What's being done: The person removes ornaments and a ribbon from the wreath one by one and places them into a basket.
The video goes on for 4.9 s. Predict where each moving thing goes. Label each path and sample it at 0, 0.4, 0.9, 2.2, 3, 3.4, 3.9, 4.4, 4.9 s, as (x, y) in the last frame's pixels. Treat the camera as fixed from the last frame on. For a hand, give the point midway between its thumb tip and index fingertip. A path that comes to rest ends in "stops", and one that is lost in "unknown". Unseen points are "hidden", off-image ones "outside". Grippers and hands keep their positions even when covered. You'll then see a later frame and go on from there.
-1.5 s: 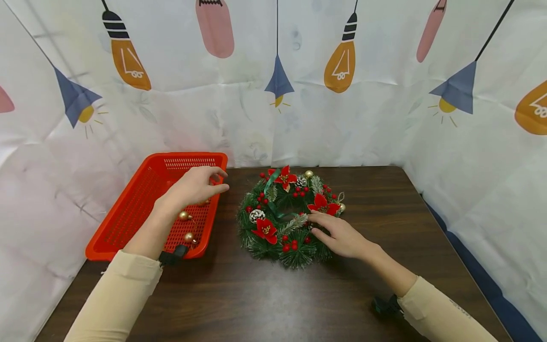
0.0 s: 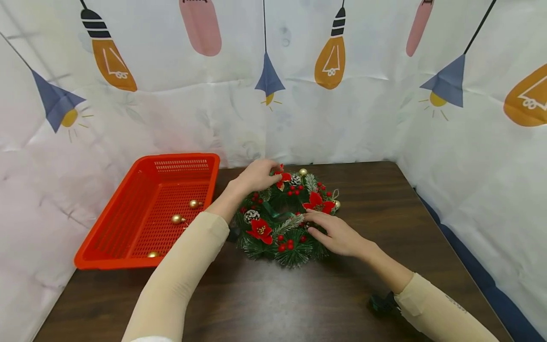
small gold ball ornament: (303, 173) (303, 173) (303, 173) (300, 176) (299, 174) (299, 178) (294, 189) (305, 192) (309, 184)
left hand: (274, 175) (281, 173) (280, 173) (294, 176) (294, 173) (293, 181) (289, 192) (298, 196) (303, 187)

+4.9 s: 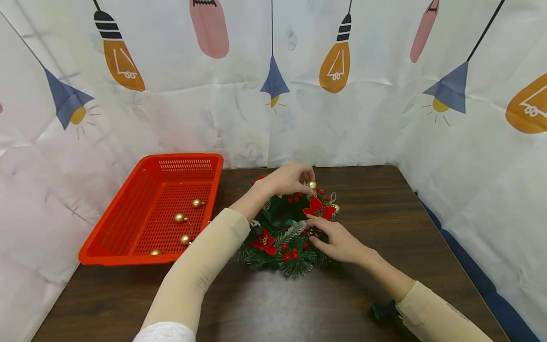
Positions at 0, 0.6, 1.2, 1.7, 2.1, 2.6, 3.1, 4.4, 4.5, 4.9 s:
small gold ball ornament: (312, 185) (294, 172) (246, 175) (202, 182) (187, 195) (188, 231) stops
left hand: (305, 188) (288, 176) (237, 179) (193, 186) (176, 197) (183, 199) (216, 210) (249, 243) stops
right hand: (298, 236) (299, 236) (299, 237) (299, 236) (299, 237) (299, 236) (299, 235) (334, 200) (333, 202) (328, 210)

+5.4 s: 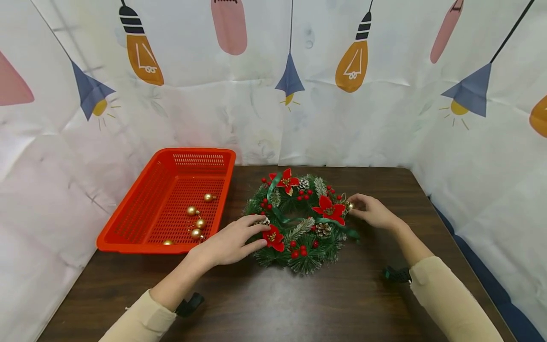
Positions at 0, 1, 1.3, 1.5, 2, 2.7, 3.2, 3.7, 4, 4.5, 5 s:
small gold ball ornament: (350, 206) (345, 185) (336, 176) (324, 171) (283, 161) (245, 173) (228, 187) (215, 201) stops
right hand: (341, 208) (336, 186) (327, 178) (314, 173) (272, 162) (232, 175) (215, 187) (205, 190) (225, 193) (284, 202) (325, 193)

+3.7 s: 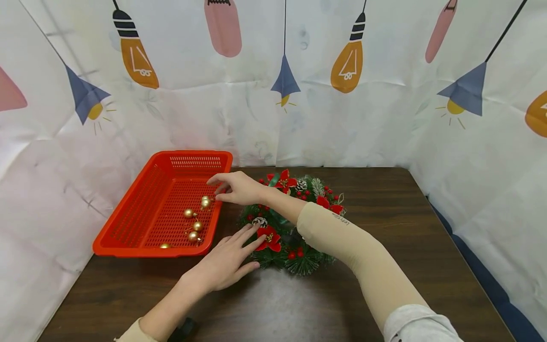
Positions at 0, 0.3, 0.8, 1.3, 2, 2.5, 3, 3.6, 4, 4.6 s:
left hand: (254, 254) (254, 254) (256, 251) (257, 246) (260, 239) (260, 239) (260, 240) (260, 233) (258, 220) (254, 201)
right hand: (202, 193) (221, 195) (280, 204) (321, 194) (330, 210) (323, 226) (323, 229) (320, 227) (321, 229) (308, 257)

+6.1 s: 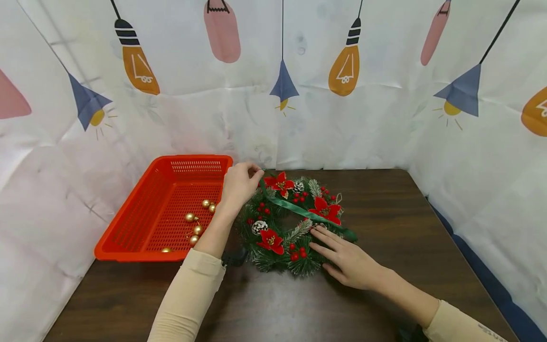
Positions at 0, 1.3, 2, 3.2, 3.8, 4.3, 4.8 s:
green ribbon: (292, 207) (262, 190) (228, 180) (151, 180) (189, 212) (204, 218) (211, 208)
left hand: (254, 173) (197, 156) (142, 143) (61, 136) (154, 174) (183, 189) (210, 203)

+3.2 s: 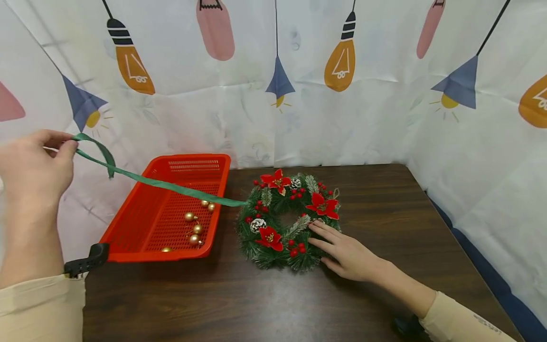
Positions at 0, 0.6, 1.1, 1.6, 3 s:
green ribbon: (147, 181) (187, 211) (202, 217) (209, 207) (192, 200)
left hand: (56, 138) (151, 175) (180, 188) (208, 202) (166, 191)

